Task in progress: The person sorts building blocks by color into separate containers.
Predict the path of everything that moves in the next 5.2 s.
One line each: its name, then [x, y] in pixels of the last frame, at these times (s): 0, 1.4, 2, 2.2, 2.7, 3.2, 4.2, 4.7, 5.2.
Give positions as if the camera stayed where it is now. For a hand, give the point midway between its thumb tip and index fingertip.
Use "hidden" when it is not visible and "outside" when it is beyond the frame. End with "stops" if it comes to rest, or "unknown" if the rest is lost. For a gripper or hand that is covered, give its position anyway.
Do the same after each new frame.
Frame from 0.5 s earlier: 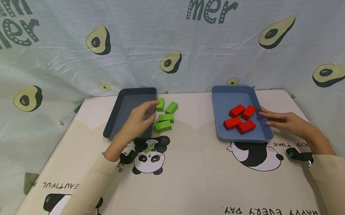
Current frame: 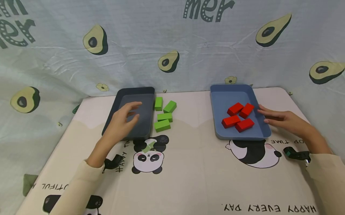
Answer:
left hand: [138, 110] [104, 116] [107, 120] stops
right hand: [258, 117] [221, 113] [200, 115] [193, 116] [177, 114] [167, 124] [165, 122] [161, 127] [163, 129]

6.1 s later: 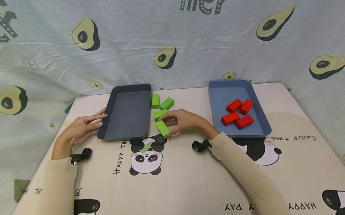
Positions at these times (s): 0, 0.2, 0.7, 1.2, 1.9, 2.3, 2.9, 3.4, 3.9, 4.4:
green rectangular block: [162, 128] [163, 130] [162, 133] [160, 132] [157, 132] [156, 131] [152, 130] [147, 130] [143, 130] [142, 127]
right hand: [162, 128] [162, 130] [161, 132] [160, 131] [156, 130] [155, 130] [151, 129] [147, 128] [143, 128] [142, 126]

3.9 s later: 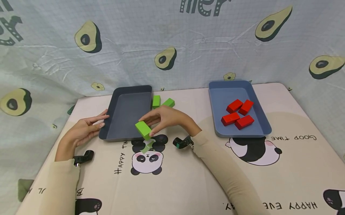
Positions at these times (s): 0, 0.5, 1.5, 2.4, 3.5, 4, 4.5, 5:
green rectangular block: [144, 130] [143, 127] [139, 125] [131, 125] [126, 123] stops
right hand: [144, 128] [142, 126] [139, 124] [130, 124] [125, 122] stops

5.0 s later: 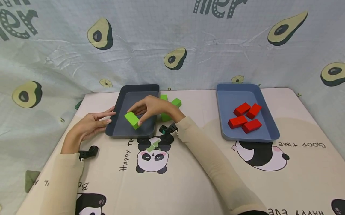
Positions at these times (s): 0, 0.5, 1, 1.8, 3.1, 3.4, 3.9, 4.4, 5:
green rectangular block: [166, 118] [166, 118] [166, 118] [166, 118] [169, 119] [167, 120] [167, 122] [170, 124] [170, 124]
right hand: [131, 119] [128, 119] [126, 123] [137, 118] [170, 117] [168, 117] [167, 121] stops

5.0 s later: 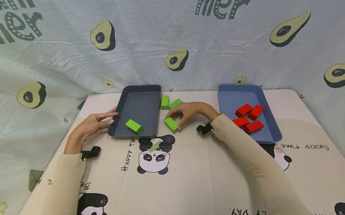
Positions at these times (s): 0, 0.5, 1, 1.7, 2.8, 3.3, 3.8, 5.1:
green rectangular block: [171, 125] [171, 121] [172, 116] [169, 119] [168, 118] [167, 118] stops
right hand: [170, 124] [168, 121] [167, 118] [165, 121] [164, 120] stops

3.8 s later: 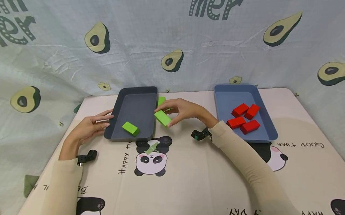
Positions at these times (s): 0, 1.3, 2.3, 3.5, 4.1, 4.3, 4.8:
green rectangular block: [163, 118] [162, 119] [158, 120] [154, 119] [152, 120] [151, 120] [150, 119]
right hand: [160, 119] [159, 119] [155, 120] [151, 120] [149, 120] stops

